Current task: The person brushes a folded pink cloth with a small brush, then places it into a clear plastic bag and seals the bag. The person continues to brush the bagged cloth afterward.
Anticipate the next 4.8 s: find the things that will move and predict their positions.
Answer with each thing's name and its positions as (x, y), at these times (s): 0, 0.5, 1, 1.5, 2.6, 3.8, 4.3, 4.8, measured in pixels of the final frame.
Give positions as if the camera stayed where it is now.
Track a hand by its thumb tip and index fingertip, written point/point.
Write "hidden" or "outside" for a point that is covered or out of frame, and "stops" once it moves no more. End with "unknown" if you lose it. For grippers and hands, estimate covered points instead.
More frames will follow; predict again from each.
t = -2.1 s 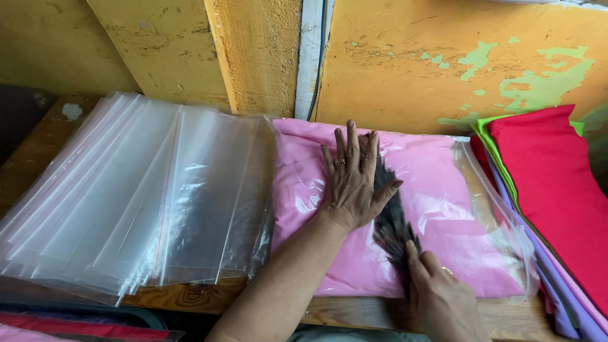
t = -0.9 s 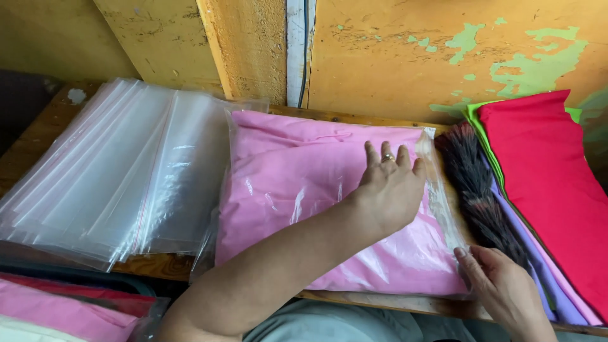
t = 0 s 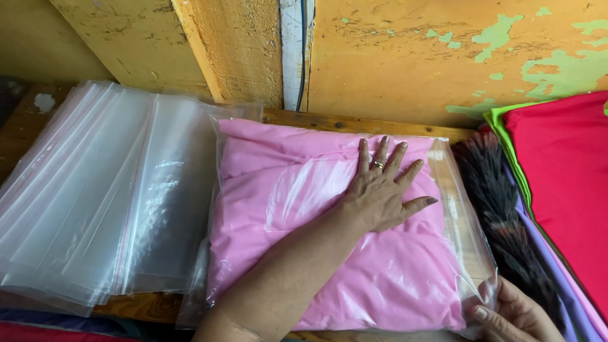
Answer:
left hand: (433, 200)/(422, 158) (433, 211)/(420, 161) (435, 214)/(421, 161) (436, 220)/(426, 163) stops
right hand: (478, 313)/(480, 298) (484, 314)/(476, 309) (502, 316)/(491, 310) (482, 191)/(449, 198) (445, 141)/(429, 136) (431, 142)/(407, 147) (422, 148)/(421, 152) (436, 133)/(409, 139)

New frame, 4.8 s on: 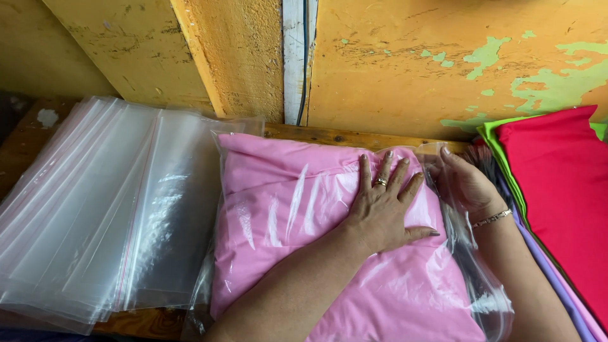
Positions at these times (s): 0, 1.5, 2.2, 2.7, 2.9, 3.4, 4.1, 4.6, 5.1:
right hand: (434, 148)/(408, 154) (434, 165)/(438, 159) (444, 156)/(459, 146) (463, 180)/(464, 167) (484, 239)/(481, 220) (502, 332)/(499, 286) (490, 327)/(487, 325) (438, 323)/(462, 335) (452, 337)/(460, 337)

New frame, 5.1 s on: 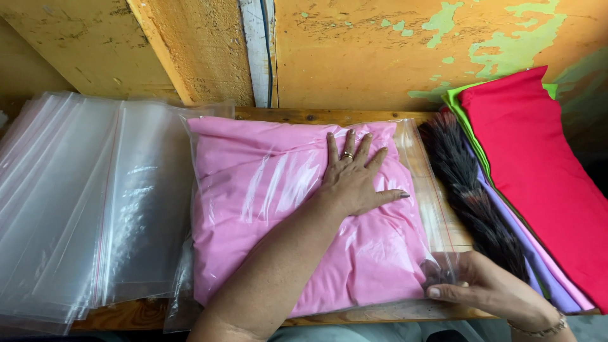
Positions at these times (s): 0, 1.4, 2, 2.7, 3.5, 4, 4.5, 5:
small black feather brush: (470, 195) (470, 195) (470, 195) (462, 187) (475, 208) (472, 192) (472, 173) (472, 173)
left hand: (405, 193)/(385, 145) (402, 195)/(381, 147) (405, 192)/(383, 144) (409, 190)/(384, 146) (394, 176)/(383, 146) (393, 180)/(384, 148) (406, 176)/(393, 138) (386, 183)/(383, 138)
right hand: (426, 288)/(433, 288) (427, 272)/(412, 253) (459, 274)/(453, 250) (483, 249)/(497, 236) (491, 275)/(498, 243) (487, 264)/(501, 242) (420, 214)/(420, 181) (385, 171)/(385, 128)

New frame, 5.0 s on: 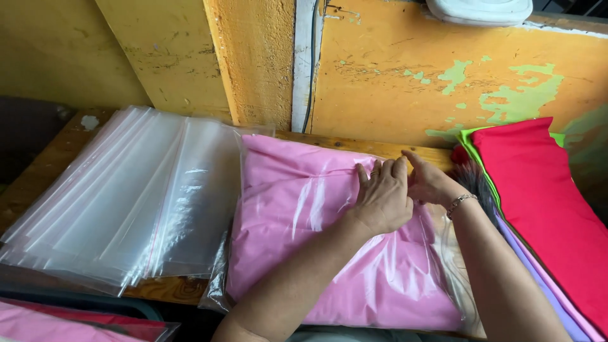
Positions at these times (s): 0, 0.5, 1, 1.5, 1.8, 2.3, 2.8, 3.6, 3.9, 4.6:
pink cloth in clear plastic bag: (342, 233) (377, 225) (363, 205) (367, 214) (357, 221) (348, 219) (350, 218) (343, 216) (346, 217) (343, 225)
small black feather brush: (477, 188) (477, 188) (477, 188) (498, 239) (535, 226) (407, 213) (377, 211) (398, 199) (407, 221) (366, 191)
left hand: (403, 200)/(402, 162) (340, 159)/(355, 137) (350, 246)/(351, 213) (385, 231)/(359, 186) (387, 243)/(352, 195) (368, 230)/(350, 192) (357, 237)/(337, 191) (354, 239)/(336, 187) (355, 243)/(337, 189) (358, 264)/(336, 194)
right hand: (402, 195)/(404, 159) (450, 180)/(473, 179) (452, 283)/(453, 261) (493, 297)/(508, 288) (534, 290)/(539, 272) (433, 280)/(425, 245) (429, 286)/(418, 254) (415, 267)/(409, 235) (446, 311)/(439, 270) (395, 258)/(391, 222)

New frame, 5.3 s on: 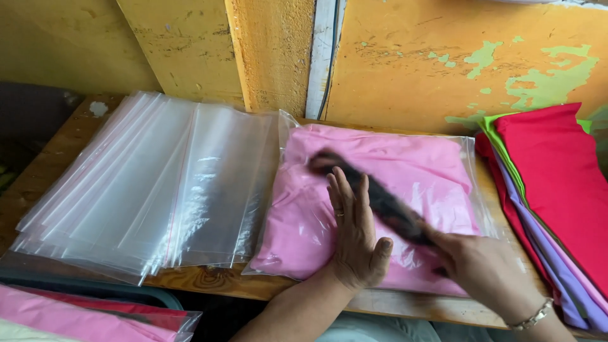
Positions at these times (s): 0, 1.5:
pink cloth in clear plastic bag: (371, 209) (354, 212)
small black feather brush: (375, 199) (520, 222)
left hand: (389, 243)/(363, 177) (477, 231)/(440, 220)
right hand: (431, 261)/(416, 226) (471, 246)/(469, 242)

